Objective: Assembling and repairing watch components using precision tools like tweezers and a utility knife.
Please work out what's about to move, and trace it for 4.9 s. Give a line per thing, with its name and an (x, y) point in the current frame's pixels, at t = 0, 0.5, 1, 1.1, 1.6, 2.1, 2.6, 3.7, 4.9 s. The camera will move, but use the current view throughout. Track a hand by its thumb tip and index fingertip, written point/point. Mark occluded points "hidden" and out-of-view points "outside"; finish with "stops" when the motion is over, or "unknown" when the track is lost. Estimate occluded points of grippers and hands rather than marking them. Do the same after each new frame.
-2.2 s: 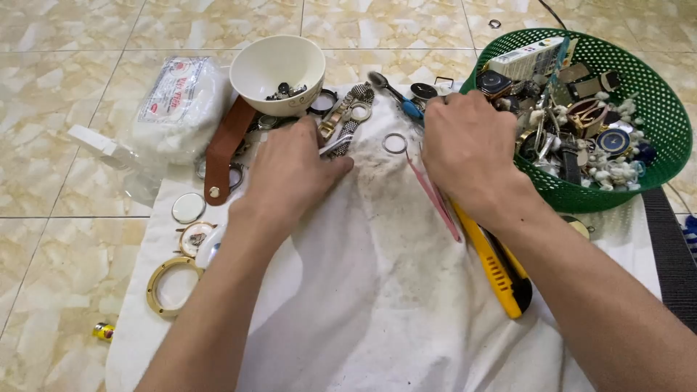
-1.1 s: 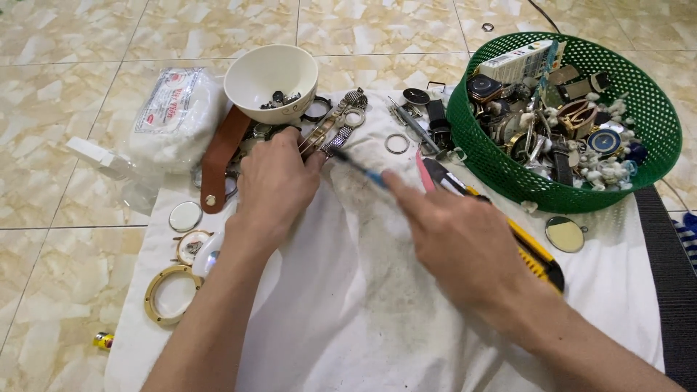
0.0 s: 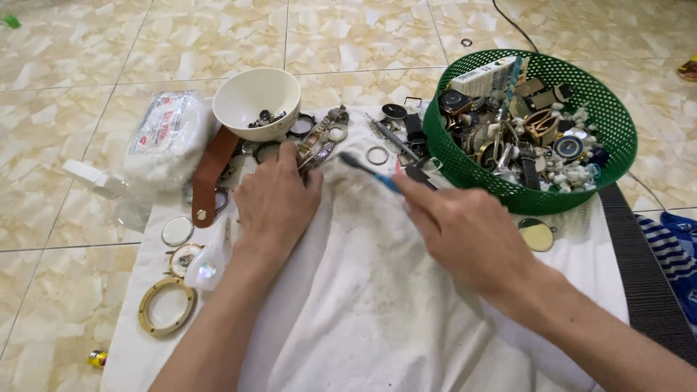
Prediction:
blue and black toothbrush: (388, 182) (412, 186) (384, 183) (389, 169) (385, 153) (379, 176) (393, 225) (389, 168) (401, 144)
metal tweezers: (311, 160) (314, 160) (311, 161) (310, 160) (309, 161) (311, 159) (311, 162) (303, 163) (283, 139)
left hand: (313, 170)/(290, 160) (313, 172)/(296, 161) (309, 175)/(293, 163) (308, 172)/(293, 162) (309, 173)/(291, 163) (306, 173)/(293, 162) (309, 174)/(290, 162) (295, 174)/(289, 164) (302, 141)/(298, 156)
right hand: (410, 204)/(394, 178) (440, 214)/(426, 185) (411, 205)/(396, 188) (405, 191)/(395, 166) (404, 169)/(390, 153) (407, 200)/(385, 174) (427, 263)/(405, 226) (408, 197)/(398, 174) (416, 176)/(412, 145)

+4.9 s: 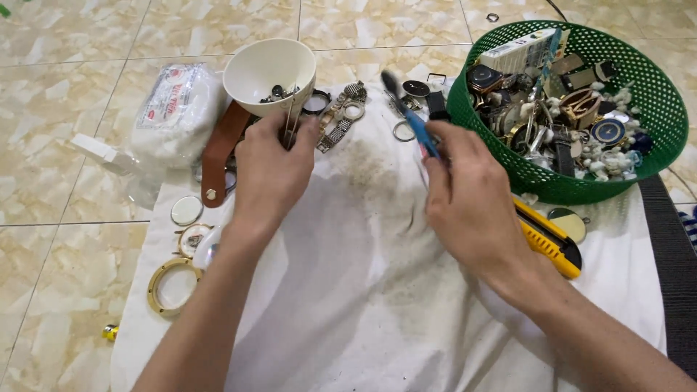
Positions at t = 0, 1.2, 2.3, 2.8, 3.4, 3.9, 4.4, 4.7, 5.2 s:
blue and black toothbrush: (418, 126) (426, 202) stops
metal tweezers: (291, 122) (327, 137) (347, 159) (347, 161) (348, 166) (341, 182) (322, 121) (342, 98) (406, 117)
slim gold bracelet watch: hidden (362, 183) (357, 194) (352, 194) (349, 195) (350, 194) (349, 204) (349, 204) (351, 191)
left hand: (311, 123)/(307, 140) (363, 188)/(351, 166) (364, 220)/(344, 198) (352, 226)/(336, 205) (354, 227)/(337, 207) (342, 244)/(327, 224) (353, 125)/(346, 141) (346, 78)/(380, 86) (370, 174)/(351, 163)
right hand: (434, 162)/(429, 127) (374, 153)/(369, 148) (370, 146)/(362, 143) (370, 143)/(363, 143) (370, 146)/(370, 146) (371, 142)/(372, 140) (379, 117)/(370, 115) (355, 139)/(362, 121) (411, 127)/(405, 111)

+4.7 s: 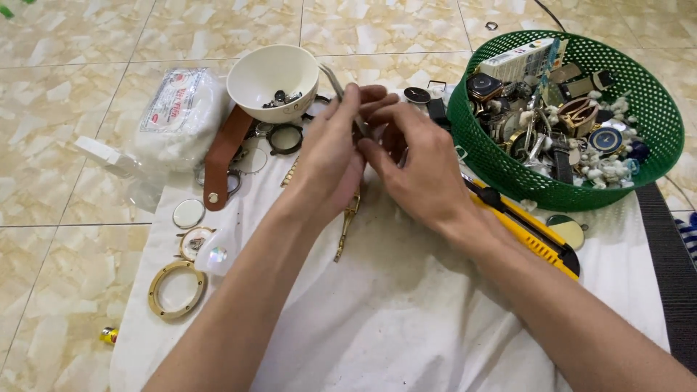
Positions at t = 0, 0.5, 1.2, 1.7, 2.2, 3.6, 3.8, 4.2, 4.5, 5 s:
metal tweezers: (346, 101) (408, 120) (380, 139) (383, 133) (365, 123) (319, 128) (315, 129) (347, 130) (361, 125) (370, 131)
slim gold bracelet watch: (352, 207) (353, 193) (353, 179) (360, 208) stops
left hand: (350, 82)/(383, 90) (372, 176)/(353, 165) (374, 162)/(366, 164) (364, 156)/(349, 161) (343, 153)/(340, 139) (258, 100)/(256, 119) (265, 108)/(265, 118) (258, 113)/(252, 117) (333, 106)/(307, 75) (351, 135)/(353, 141)
right hand: (359, 141)/(365, 124) (414, 131)/(408, 115) (388, 146)/(383, 136) (392, 131)/(392, 133) (378, 124)/(382, 129) (334, 135)/(335, 133) (326, 133)/(332, 134) (356, 136)/(353, 138) (379, 137)/(368, 136) (387, 142)/(380, 142)

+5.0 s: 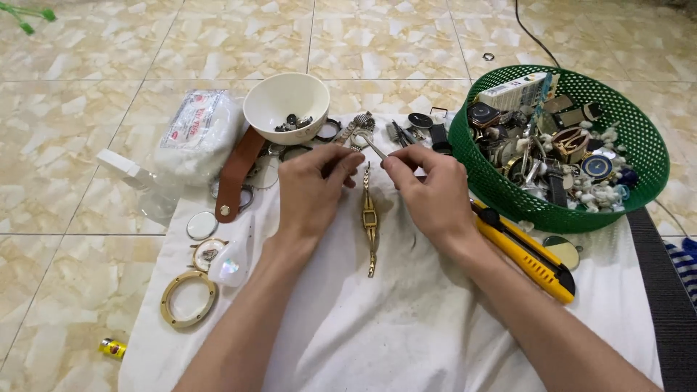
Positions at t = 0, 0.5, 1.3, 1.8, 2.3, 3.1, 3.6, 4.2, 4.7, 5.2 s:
metal tweezers: (378, 151) (373, 156) (370, 161) (371, 157) (364, 160) (356, 159) (360, 153) (351, 156) (323, 151) (196, 171)
small cotton wad: hidden hidden hidden hidden (326, 143) (330, 142) (335, 139) (330, 140) (307, 135) (178, 158)
left hand: (361, 155)/(362, 160) (332, 144)/(343, 143) (338, 148)/(345, 148) (323, 138)/(327, 140) (325, 148)/(328, 128) (331, 149)/(323, 130) (322, 141)/(318, 134) (328, 145)/(314, 136) (290, 133)/(289, 132) (140, 176)/(72, 168)
right hand: (394, 161)/(387, 161) (387, 168)/(381, 166) (382, 167)/(373, 167) (381, 166)/(375, 163) (369, 164)/(364, 164) (367, 166)/(358, 167) (372, 162)/(364, 165) (364, 167)/(357, 166) (332, 167)/(330, 175) (209, 187)/(212, 203)

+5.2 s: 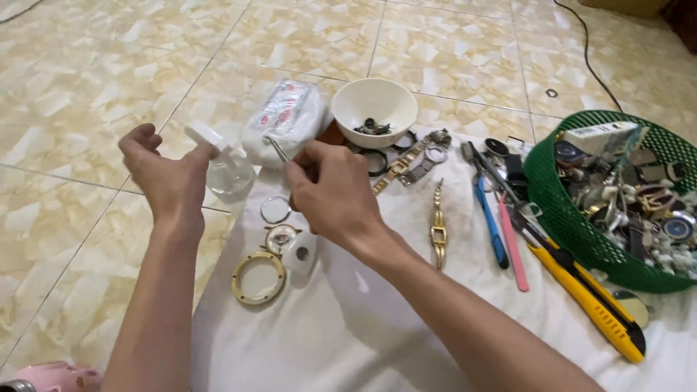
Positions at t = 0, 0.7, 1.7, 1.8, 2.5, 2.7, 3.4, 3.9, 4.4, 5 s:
metal tweezers: (281, 154) (228, 157) (230, 153) (229, 153) (232, 154) (283, 151) (485, 200) (492, 191) (488, 188) (469, 202)
slim gold bracelet watch: (438, 235) (438, 235) (438, 235) (438, 235) (438, 235) (438, 235) (446, 220) (442, 196) (448, 161) (407, 199)
small cotton wad: (267, 138) (217, 148) (220, 144) (221, 143) (223, 143) (285, 153) (463, 183) (479, 171) (477, 165) (452, 184)
left hand: (211, 148)/(151, 129) (232, 167)/(177, 125) (238, 163)/(184, 123) (239, 163)/(186, 123) (239, 164)/(183, 121) (213, 167)/(143, 85) (456, 239)/(423, 225) (423, 204)/(421, 195) (450, 166)/(445, 162) (420, 208)/(399, 191)
right hand: (290, 171)/(288, 187) (238, 174)/(238, 183) (243, 173)/(238, 188) (243, 173)/(238, 190) (249, 173)/(244, 186) (297, 167)/(290, 169) (495, 214)/(490, 213) (492, 211)/(484, 211) (497, 203)/(490, 205) (479, 214)/(474, 217)

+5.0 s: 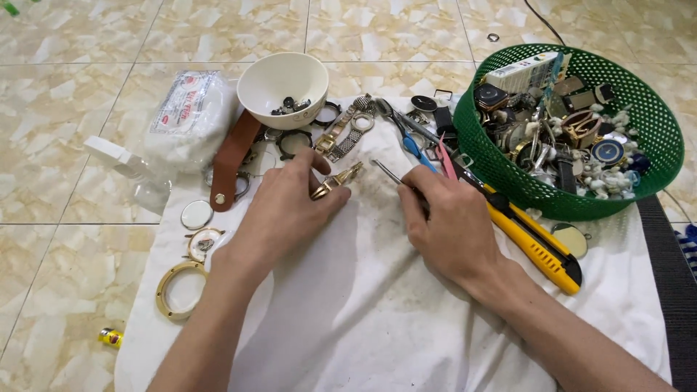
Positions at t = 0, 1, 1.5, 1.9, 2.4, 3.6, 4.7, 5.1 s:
metal tweezers: (392, 176) (381, 187) (385, 181) (382, 184) (383, 183) (401, 175) (382, 183) (396, 182)
slim gold bracelet watch: (330, 184) (349, 181) (351, 180) (351, 180) (348, 181) stops
small cotton wad: (372, 161) (361, 176) (370, 169) (368, 173) (370, 171) (387, 162) (367, 169) hidden
left hand: (344, 190)/(326, 177) (360, 183)/(343, 178) (362, 184)/(343, 178) (363, 184)/(344, 178) (361, 184)/(342, 180) (357, 188)/(339, 187) stops
right hand: (403, 186)/(401, 190) (389, 199)/(402, 208) (395, 195)/(403, 200) (391, 195)/(400, 204) (394, 197)/(402, 202) (404, 188)/(421, 199) (393, 194)/(404, 203) (395, 193)/(410, 202)

